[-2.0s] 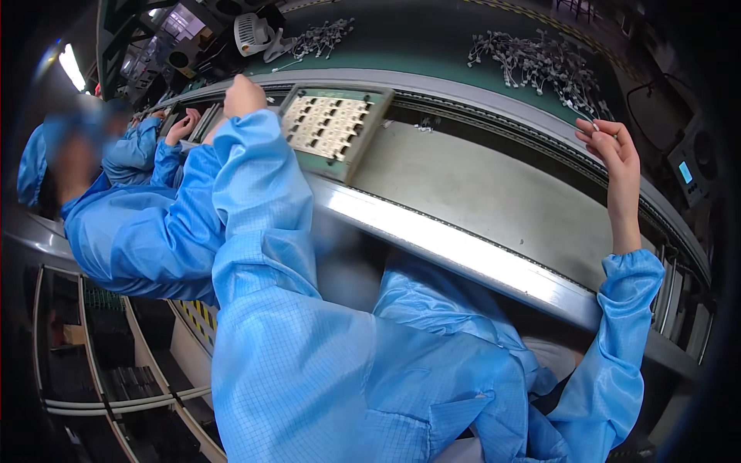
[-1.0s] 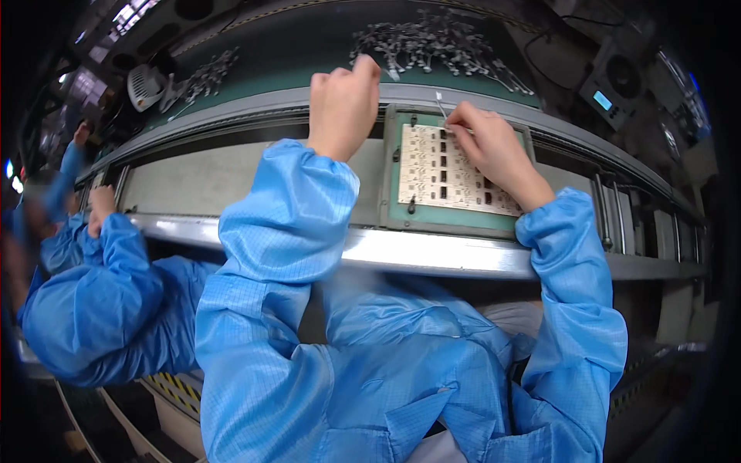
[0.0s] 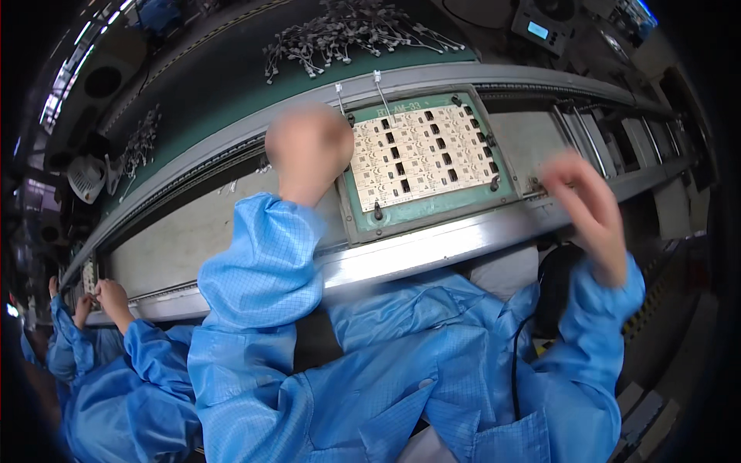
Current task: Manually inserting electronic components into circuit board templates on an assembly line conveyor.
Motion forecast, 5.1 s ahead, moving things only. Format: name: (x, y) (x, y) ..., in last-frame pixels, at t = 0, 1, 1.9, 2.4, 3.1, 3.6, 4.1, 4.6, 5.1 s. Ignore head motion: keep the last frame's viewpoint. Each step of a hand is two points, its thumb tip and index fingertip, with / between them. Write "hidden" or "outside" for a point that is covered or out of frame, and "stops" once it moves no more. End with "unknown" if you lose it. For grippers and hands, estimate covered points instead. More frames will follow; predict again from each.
short wire with white connector: hidden hidden hidden hidden (291, 48) (331, 71) (340, 111) stops
short wire with white connector: hidden hidden hidden hidden (461, 36) (461, 45) (473, 27) (467, 35) (460, 46)
left hand: (344, 139)/(341, 136) (343, 136)/(342, 133) (345, 139)/(347, 134) (342, 139)/(351, 129) (285, 43)/(285, 37) (313, 107)/(310, 98) (346, 149)/(345, 140) (338, 153)/(339, 150) (336, 156)/(339, 151)
right hand: (557, 191)/(545, 183) (524, 349)/(516, 354) (515, 339)/(509, 346) (565, 309)/(562, 331) (498, 143)/(501, 156) (473, 53)/(475, 47) (488, 35)/(488, 30) (473, 44)/(471, 44) (471, 49)/(471, 48)

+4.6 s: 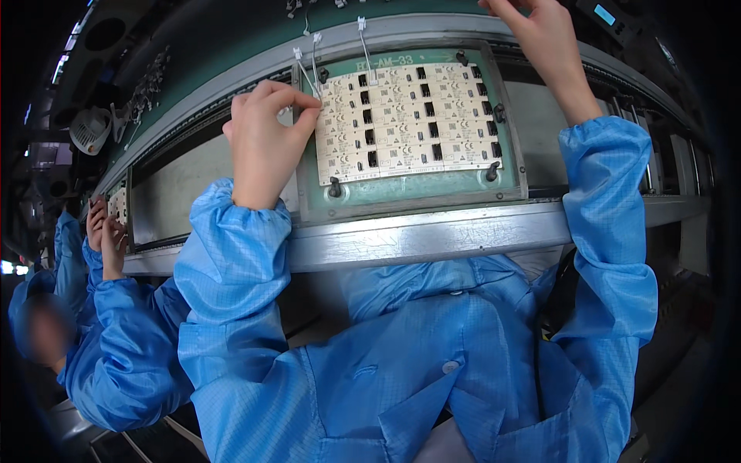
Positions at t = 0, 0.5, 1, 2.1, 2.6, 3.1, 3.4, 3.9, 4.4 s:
short wire with white connector: (307, 74) (311, 72) (324, 77) stops
short wire with white connector: outside outside (449, 7) (353, 71) (376, 67) (382, 70) stops
short wire with white connector: hidden hidden hidden hidden hidden hidden (271, 3) (326, 96) (326, 94)
left hand: (308, 113)/(310, 108) (305, 115)/(309, 110) (314, 118)/(306, 108) (291, 38)/(293, 39) (298, 36)/(301, 38) (300, 8)/(306, 1) (263, 17)/(266, 12) (333, 132)/(331, 129) (327, 133)/(329, 125)
right hand: outside outside (468, 7)/(471, 6) (383, 95)/(377, 89) (407, 98)/(405, 93) (378, 113)/(346, 104) (385, 83)/(347, 65) (513, 5)/(516, 0) outside

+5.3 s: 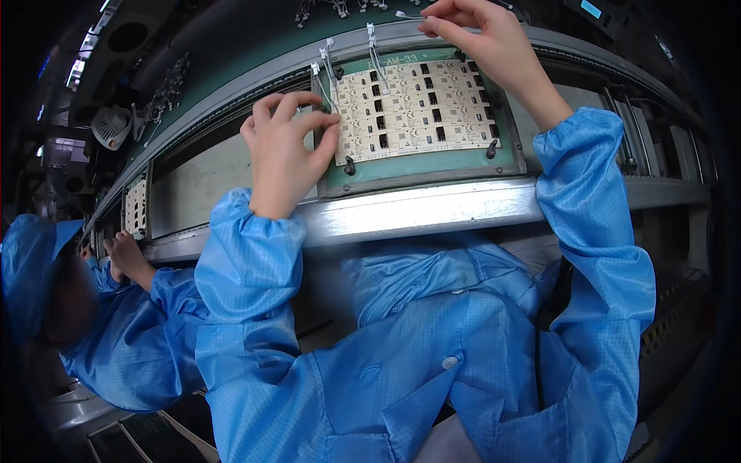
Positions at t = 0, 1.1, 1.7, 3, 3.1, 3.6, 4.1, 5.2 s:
short wire with white connector: (410, 16) (387, 57) (372, 78) hidden hidden (382, 78) stops
short wire with white connector: hidden hidden (317, 26) (330, 86) (333, 88) (332, 95) (340, 102) (340, 102)
short wire with white connector: hidden hidden hidden hidden hidden hidden (432, 19) (426, 41)
left hand: (332, 130)/(331, 122) (298, 2)/outside (304, 31)/(301, 21) (335, 129)/(338, 113) (336, 130)/(340, 111) (339, 130)/(340, 116) (329, 77)/(332, 62) (338, 158)/(341, 151)
right hand: (428, 22)/(432, 22) (400, 80)/(402, 76) (403, 103)/(403, 100) (357, 44)/(356, 39) (358, 22)/(357, 17) outside (464, 29)/(455, 23) (486, 21)/(482, 16)

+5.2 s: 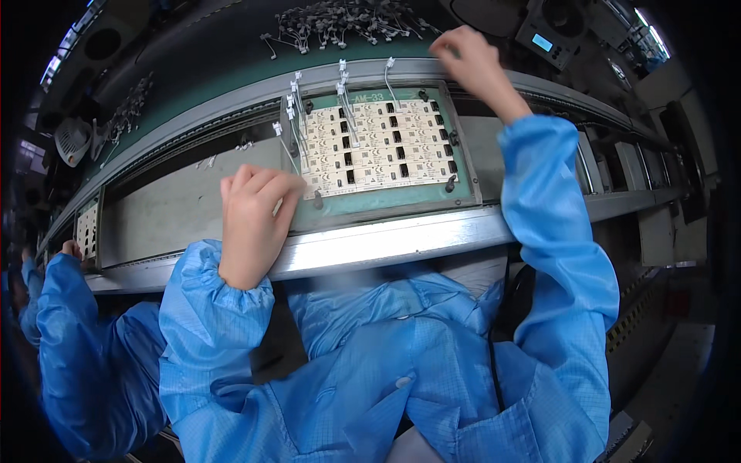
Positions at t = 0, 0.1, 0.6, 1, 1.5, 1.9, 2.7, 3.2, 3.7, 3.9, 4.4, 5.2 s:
short wire with white connector: (287, 148) (285, 147) (287, 142) (300, 146) (289, 152) (308, 148) stops
short wire with white connector: hidden hidden hidden hidden hidden hidden (416, 55) (404, 91) stops
short wire with white connector: hidden hidden hidden hidden hidden hidden hidden hidden hidden hidden (323, 60) (362, 117)
left hand: (292, 193)/(296, 185) (297, 190)/(301, 183) (293, 180)/(295, 170) (294, 189)/(300, 181) (285, 199)/(296, 187) (282, 185)/(290, 169) (254, 62)/(261, 51) (266, 62)/(271, 58) (252, 29)/(249, 26) (259, 43)/(255, 40) (334, 98)/(332, 95) (348, 158)/(347, 153)
right hand: (438, 61)/(435, 56) (459, 42)/(459, 35) (478, 24)/(479, 22) (476, 24)/(477, 22) (475, 19)/(477, 17) (461, 14)/(465, 13) (434, 92)/(424, 79) (421, 120)/(421, 114) (426, 122)/(423, 116) (424, 123)/(412, 117) (394, 122)/(370, 122) (453, 18)/(456, 17)

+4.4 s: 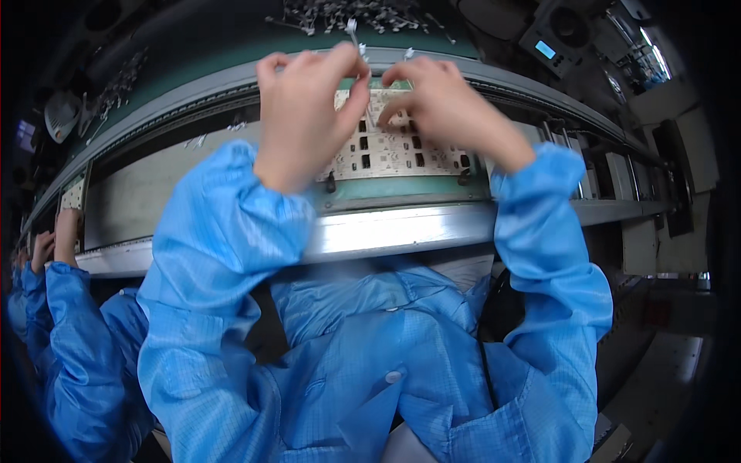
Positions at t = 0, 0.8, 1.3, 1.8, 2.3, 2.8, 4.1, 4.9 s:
short wire with white connector: (354, 41) (389, 104) stops
short wire with white connector: hidden hidden hidden hidden hidden (447, 49) (428, 98) (428, 98)
left hand: (363, 81)/(363, 77) (363, 143)/(363, 139) (365, 143)/(366, 140) (367, 145)/(370, 142) (376, 144)/(375, 138) (324, 47)/(331, 38) outside (380, 165)/(394, 155)
right hand: (409, 113)/(385, 109) (476, 20)/(478, 18) (483, 12)/(484, 9) (487, 11)/(486, 10) (486, 5)/(486, 3) (484, 60)/(476, 49) (457, 109)/(435, 110) (474, 14)/(472, 14)

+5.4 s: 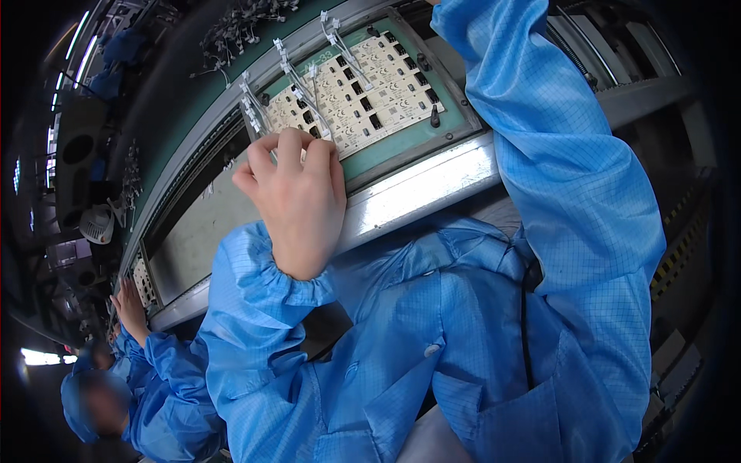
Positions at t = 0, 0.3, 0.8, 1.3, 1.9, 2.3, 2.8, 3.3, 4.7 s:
short wire with white connector: hidden hidden (321, 18) (348, 62) (360, 71) (360, 71) (360, 71) (360, 71) hidden
short wire with white connector: hidden hidden hidden (201, 81) (288, 76) (372, 86) (377, 97) (371, 84) (368, 89)
left hand: (332, 158)/(329, 152) (336, 173)/(331, 159) (229, 93)/(232, 82) (197, 95)/(197, 90) (380, 121)/(382, 112) (383, 134)/(385, 128) (385, 141)/(384, 132) (382, 132)/(380, 126) (321, 27)/(311, 15)
right hand: outside outside (371, 45)/(367, 33) (389, 88)/(387, 85) (427, 54)/(403, 55) outside outside outside outside

